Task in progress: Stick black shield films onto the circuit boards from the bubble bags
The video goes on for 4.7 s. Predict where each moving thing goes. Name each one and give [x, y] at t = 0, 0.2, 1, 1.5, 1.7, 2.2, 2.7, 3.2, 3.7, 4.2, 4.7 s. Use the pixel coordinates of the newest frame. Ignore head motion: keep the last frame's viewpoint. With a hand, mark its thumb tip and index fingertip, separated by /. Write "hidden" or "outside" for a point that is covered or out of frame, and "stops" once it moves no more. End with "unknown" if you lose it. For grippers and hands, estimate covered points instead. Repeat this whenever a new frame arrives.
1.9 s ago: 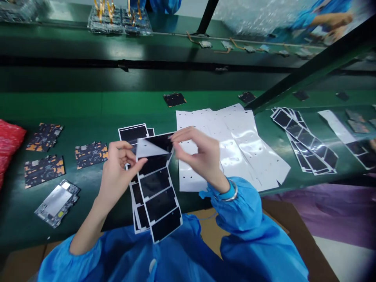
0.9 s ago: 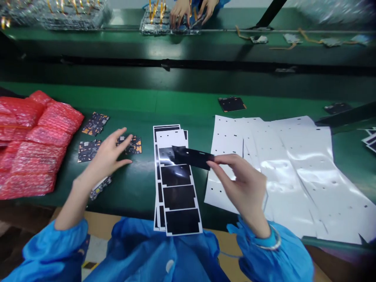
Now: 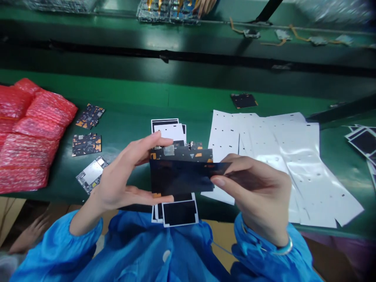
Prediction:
black circuit board with orange patches: [182, 166] [182, 166] [190, 165] [188, 123] [213, 100] stops
black circuit board with a silver side: [93, 175] [93, 175] [93, 175] [93, 175] [93, 175] [93, 175] [93, 175] [93, 175] [93, 175] [111, 175] [121, 164]
black shield film: [187, 177] [188, 177] [192, 177] [188, 124] [213, 100] stops
black shield film: [171, 149] [171, 149] [171, 149] [171, 149] [171, 149] [174, 147] [174, 154] [194, 145] [162, 170] [182, 155] [191, 158]
black shield film: [175, 167] [175, 167] [175, 167] [175, 167] [175, 167] [172, 170] [173, 166] [173, 163] [168, 164] [161, 164] [161, 164]
black shield film: [177, 188] [177, 188] [177, 188] [177, 188] [177, 188] [167, 190] [173, 199] [170, 185] [171, 190] [166, 185] [166, 185]
white backing strip with black films: [175, 176] [175, 176] [175, 176] [175, 176] [175, 176] [172, 169] [176, 182] [169, 169] [168, 170] [165, 168] [165, 168]
left hand: [168, 198]/[159, 132] [168, 199]/[160, 133] [171, 196]/[166, 136] [181, 140]/[186, 130] [179, 115]/[177, 89] [167, 165]/[166, 166] [174, 174]/[176, 178] [164, 162]/[161, 156] [165, 186]/[169, 174] [106, 186]/[111, 174] [119, 176]/[109, 153]
right hand: [207, 176]/[219, 178] [207, 177]/[220, 179] [209, 178]/[224, 183] [206, 158]/[207, 151] [167, 196]/[170, 153] [168, 189]/[170, 161] [179, 173]/[173, 172] [199, 157]/[194, 157] [178, 167]/[181, 171] [198, 162]/[201, 161] [204, 161]/[207, 163]

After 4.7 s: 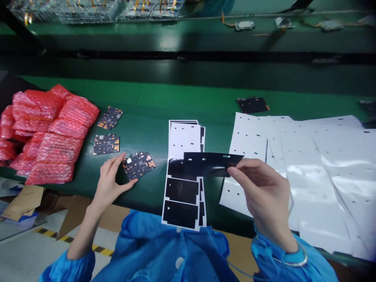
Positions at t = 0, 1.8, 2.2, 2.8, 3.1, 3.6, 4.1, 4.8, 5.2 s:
black circuit board with a silver side: [139, 165] [217, 177] [222, 148] [222, 95] stops
black circuit board with orange patches: [106, 144] [106, 144] [106, 144] [106, 144] [106, 144] [106, 144] [106, 144] [129, 153] [196, 173]
black shield film: [213, 164] [210, 191] [220, 150] [222, 95] stops
black shield film: [178, 168] hidden hidden [189, 163] [196, 167] [203, 170] [177, 179] [210, 172] [198, 188]
black shield film: [182, 190] [182, 190] [182, 190] [184, 176] [190, 191] [189, 189] [185, 187] [179, 185] hidden
white backing strip with black films: [183, 172] [183, 172] [183, 172] [186, 164] [194, 169] [193, 172] [185, 168] stops
left hand: [135, 176]/[127, 154] [185, 208]/[171, 162] [207, 158]/[205, 142] [179, 175]/[176, 169] [186, 182]/[184, 186] [179, 178]/[173, 174] [182, 191]/[179, 172] [131, 163]/[120, 143] [193, 212]/[167, 157]
right hand: [227, 168]/[231, 170] [227, 192]/[242, 198] [224, 172]/[221, 166] [187, 180]/[190, 153] [193, 183]/[185, 173] [216, 172]/[212, 177] [205, 174]/[200, 169] [223, 174]/[229, 176] [216, 186]/[229, 192]

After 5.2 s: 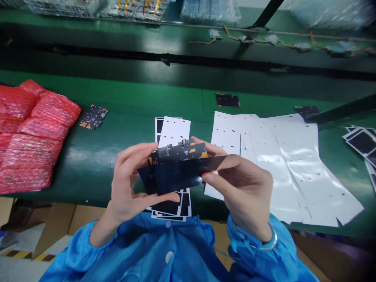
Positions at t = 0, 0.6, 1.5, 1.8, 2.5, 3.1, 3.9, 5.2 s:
black circuit board with orange patches: [177, 159] [185, 159] [200, 160] [204, 127] [208, 94] stops
black circuit board with orange patches: [94, 117] [94, 117] [94, 117] [94, 117] [94, 117] [94, 117] [94, 117] [129, 135]
black shield film: [181, 174] [188, 181] [204, 174] [206, 133] [208, 94] stops
black shield film: hidden hidden hidden hidden [179, 167] [182, 170] [174, 170] [213, 166]
right hand: [198, 174]/[208, 178] [206, 180]/[216, 181] [206, 179]/[213, 183] [209, 164]/[208, 174] [176, 177]/[173, 157] [180, 183]/[173, 185] [190, 180]/[185, 176] [211, 167]/[214, 169]

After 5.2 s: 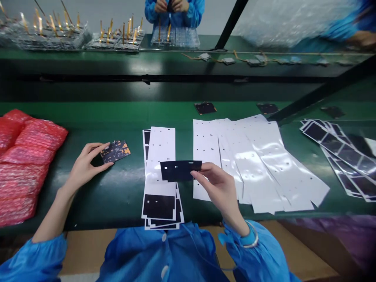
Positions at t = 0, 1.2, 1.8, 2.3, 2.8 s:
black circuit board with orange patches: [115, 151] [151, 179] [156, 177] [131, 108] [131, 108]
black shield film: [181, 170] hidden [155, 181] [131, 108] [131, 108]
left hand: [113, 162]/[111, 145] [163, 210]/[141, 159] [167, 199]/[171, 188] [156, 135]/[149, 109] [54, 159]/[28, 140]
right hand: [192, 171]/[195, 173] [189, 186]/[193, 187] [188, 184]/[187, 185] unknown

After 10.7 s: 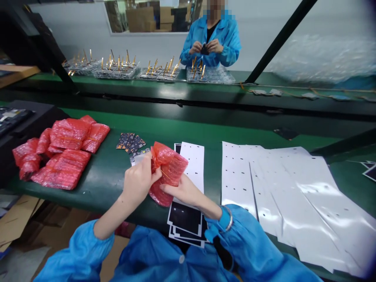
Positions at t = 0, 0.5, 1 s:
red bubble bag: [167, 172] [159, 177] [144, 167]
left hand: [156, 166]/[154, 156] [136, 147]/[136, 154] unknown
right hand: [159, 187]/[158, 179] [171, 186]/[165, 162] [152, 173]/[151, 162]

